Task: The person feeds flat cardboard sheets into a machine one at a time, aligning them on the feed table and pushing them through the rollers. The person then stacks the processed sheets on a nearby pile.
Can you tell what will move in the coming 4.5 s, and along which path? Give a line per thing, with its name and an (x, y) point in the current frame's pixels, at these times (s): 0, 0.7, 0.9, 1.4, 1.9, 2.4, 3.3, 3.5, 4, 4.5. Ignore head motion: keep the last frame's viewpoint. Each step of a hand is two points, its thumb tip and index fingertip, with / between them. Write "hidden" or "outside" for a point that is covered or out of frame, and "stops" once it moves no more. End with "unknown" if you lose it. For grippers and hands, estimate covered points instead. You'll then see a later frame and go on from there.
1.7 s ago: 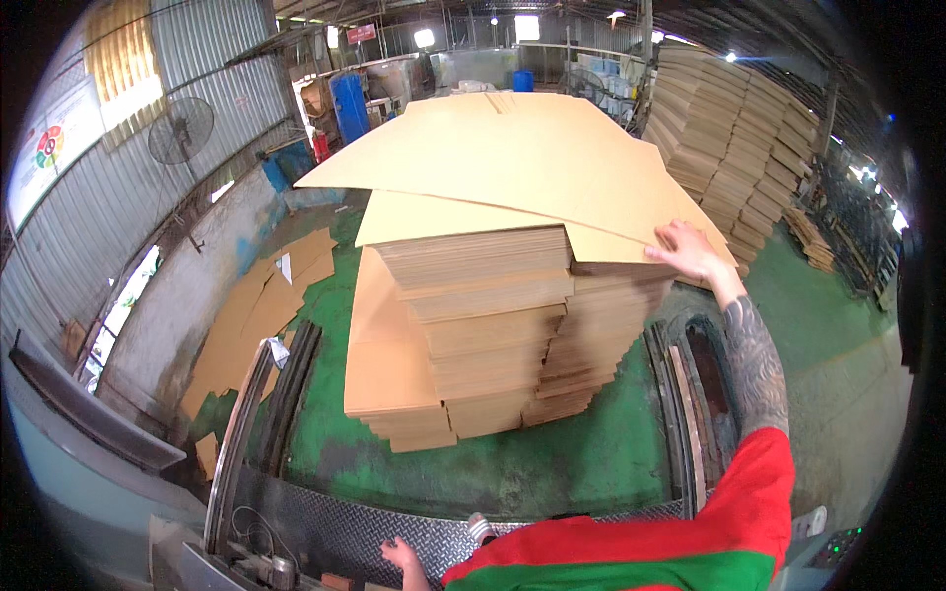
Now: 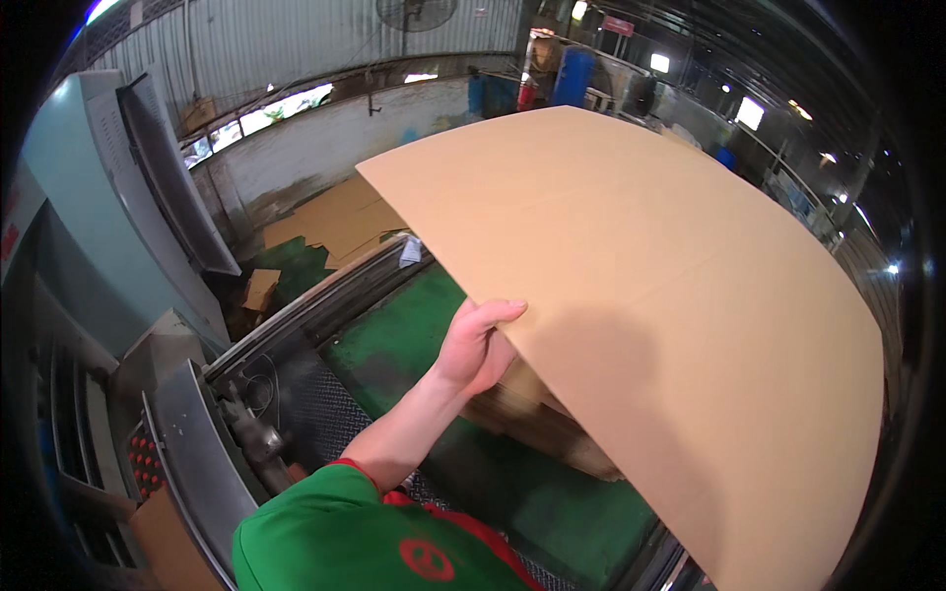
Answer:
single flat cardboard sheet: (665, 288) (450, 211) stops
left hand: (529, 312)/(549, 275) (299, 453)/(313, 462) (283, 494)/(291, 504) (349, 369)/(350, 373) (471, 399)/(474, 399) (584, 421)/(581, 410) (569, 438)/(566, 429) (608, 424)/(604, 411) (741, 327)/(708, 340) (744, 309)/(709, 318)

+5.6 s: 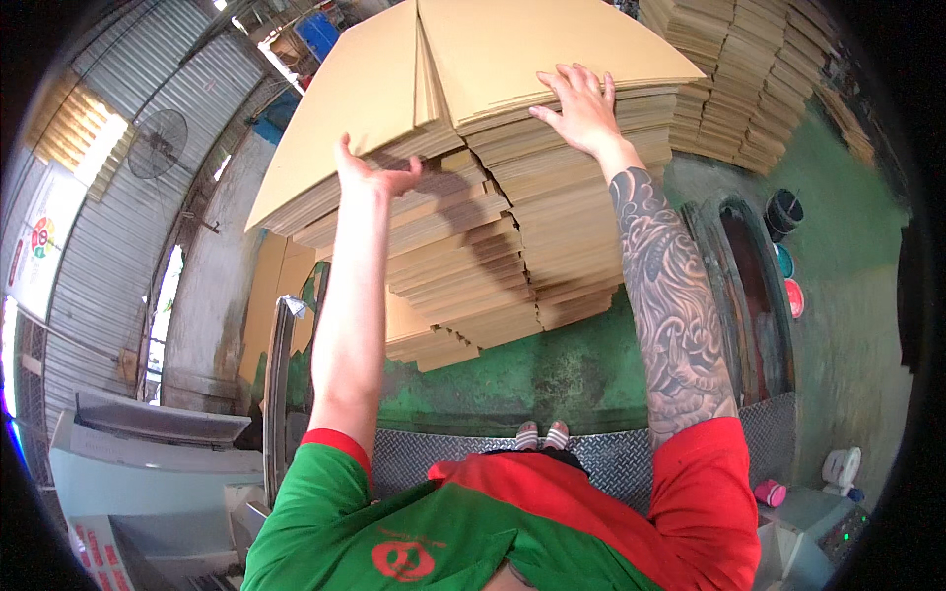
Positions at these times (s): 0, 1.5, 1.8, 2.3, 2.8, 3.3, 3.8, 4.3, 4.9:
bundle of corrugated cardboard sheets: (359, 100) (312, 356) (303, 326) (297, 316) (325, 256) (333, 318) (319, 406) (356, 578) outside
left hand: (346, 136)/(380, 165) (289, 572)/(298, 553) (281, 540)/(290, 512) (236, 469)/(252, 455) (275, 458)/(291, 445) (277, 499)/(290, 484) (323, 584)/(322, 562) outside unknown
right hand: (533, 108)/(544, 72) (504, 143)/(540, 96) (331, 297)/(373, 267) (344, 301)/(378, 276) (339, 303)/(372, 257) (425, 274)/(422, 268) (389, 237)/(381, 232) (268, 405)/(256, 432) (327, 579)/(347, 587)

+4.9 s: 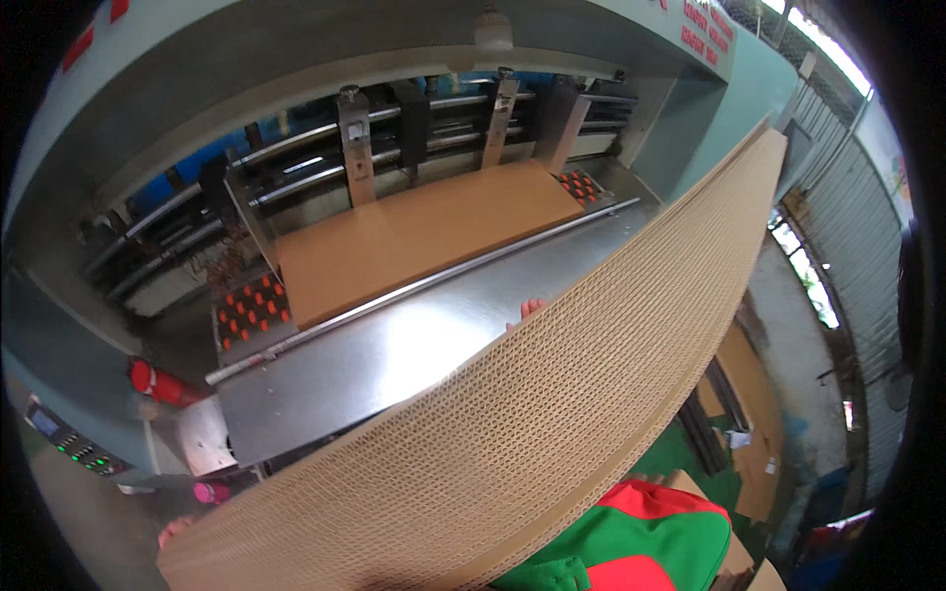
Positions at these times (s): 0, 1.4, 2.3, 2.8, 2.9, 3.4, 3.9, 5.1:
bundle of corrugated cardboard sheets: (540, 421) (466, 248) (409, 279) (418, 284) (414, 276) (405, 278) (457, 310) (420, 280)
left hand: (194, 527)/(173, 469) (270, 343)/(257, 317) (246, 348)/(269, 318) (268, 358)/(298, 345) (260, 359)/(285, 338) (254, 338)/(275, 318) unknown
right hand: (633, 352)/(601, 340) (530, 191)/(533, 190) (532, 207)/(530, 211) (542, 216)/(539, 219) (539, 215)/(534, 209) (535, 211)/(530, 206) (539, 209)/(531, 205) (459, 309)/(433, 251)

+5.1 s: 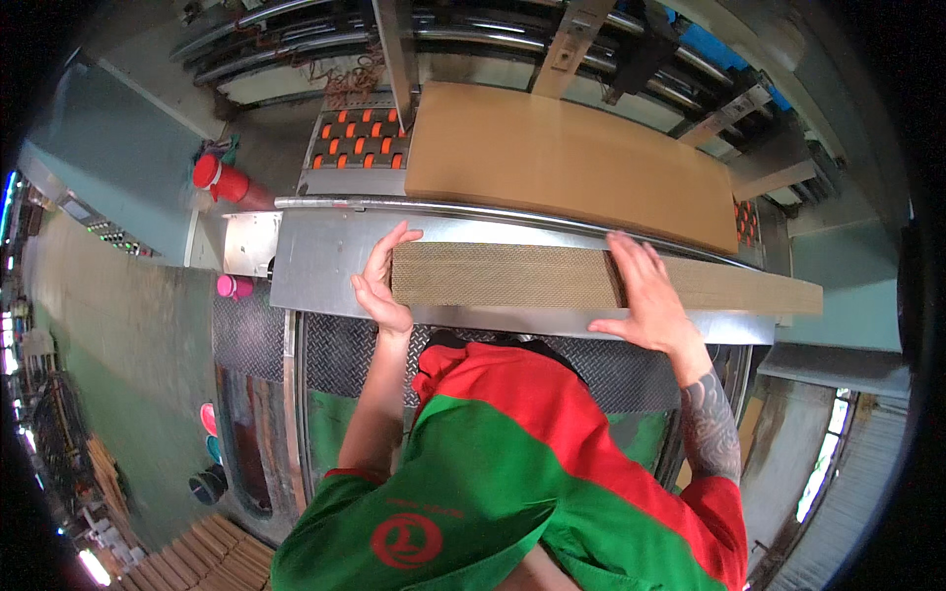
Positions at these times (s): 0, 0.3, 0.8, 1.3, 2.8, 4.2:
bundle of corrugated cardboard sheets: (584, 279) (576, 269) (607, 291) (631, 292) (589, 235) (599, 162)
left hand: (345, 275)/(398, 223) (387, 275)/(395, 245) (383, 262)/(391, 254) (329, 235)/(332, 220) (336, 234)/(358, 247) (397, 159)/(409, 164)
right hand: (596, 327)/(614, 246) (592, 304)/(612, 238) (620, 324)/(648, 244) (721, 340)/(707, 326) (685, 303)/(658, 310) (679, 221)/(657, 223)

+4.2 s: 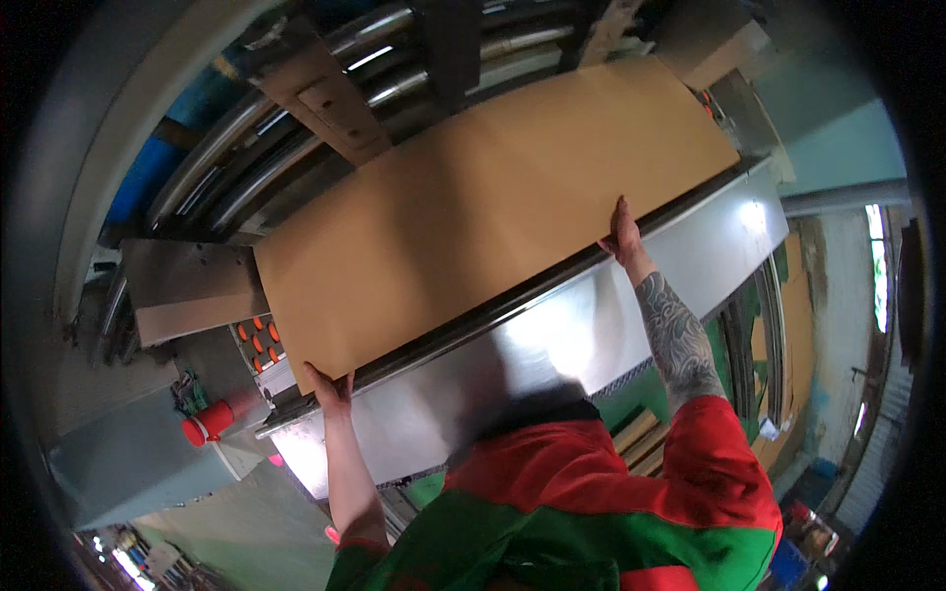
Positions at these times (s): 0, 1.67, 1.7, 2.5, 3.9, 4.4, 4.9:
bundle of corrugated cardboard sheets: (488, 214) (488, 213) (491, 214) (509, 200) (562, 49) stops
left hand: (303, 367)/(317, 347) (315, 371)/(324, 350) (315, 371)/(324, 350) (323, 363)/(331, 343) (387, 468)/(386, 464) (381, 401)/(379, 391) (455, 436)/(451, 410)
right hand: (625, 197)/(601, 208) (630, 213)/(611, 201) (629, 213)/(610, 200) (655, 200)/(637, 189) (591, 441)/(609, 425) (548, 454)/(561, 436) (549, 520)/(551, 515)

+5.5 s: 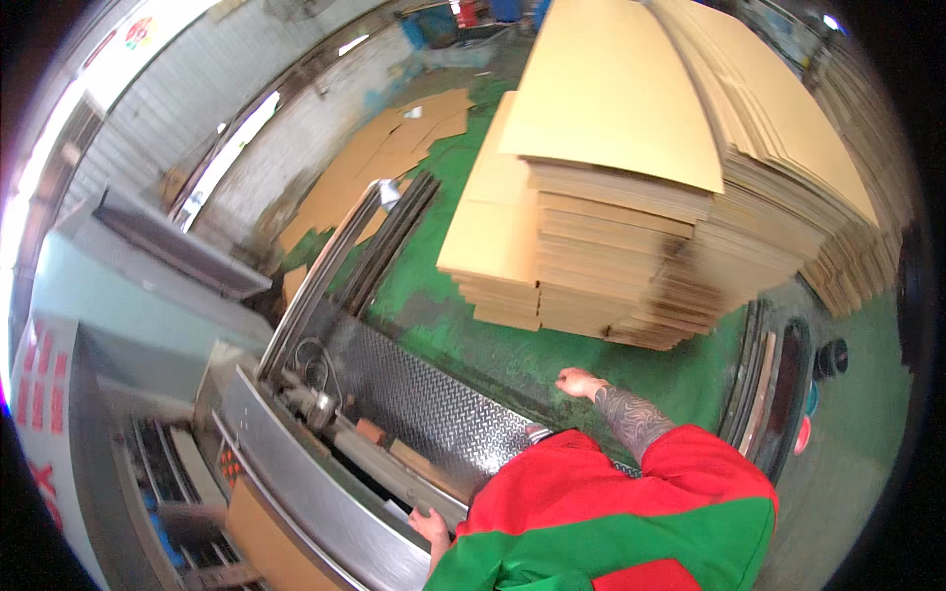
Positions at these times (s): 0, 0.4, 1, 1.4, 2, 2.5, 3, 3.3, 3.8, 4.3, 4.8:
bundle of corrugated cardboard sheets: (613, 92) (613, 92) (613, 92) (588, 72) (599, 75) (589, 71) (592, 70) (592, 70) (606, 66) (588, 146) (538, 235)
left hand: (433, 510)/(416, 507) (411, 433)/(394, 422) (478, 292)/(454, 278) (564, 156)/(531, 142) (561, 161)/(536, 147) (562, 163)/(532, 148) (560, 164)/(530, 145) (491, 125)/(480, 143) (508, 93)/(505, 106) (378, 258)/(394, 250) (362, 409)/(382, 390)
right hand: (555, 386)/(559, 380) (612, 425)/(621, 420) (618, 180)/(617, 131) (618, 166)/(627, 116) (614, 165)/(622, 119) (578, 149)/(585, 108) (627, 201)/(641, 172) (661, 224)/(681, 192) (658, 227)/(675, 186) (658, 237)/(673, 192) (663, 208)/(638, 208)

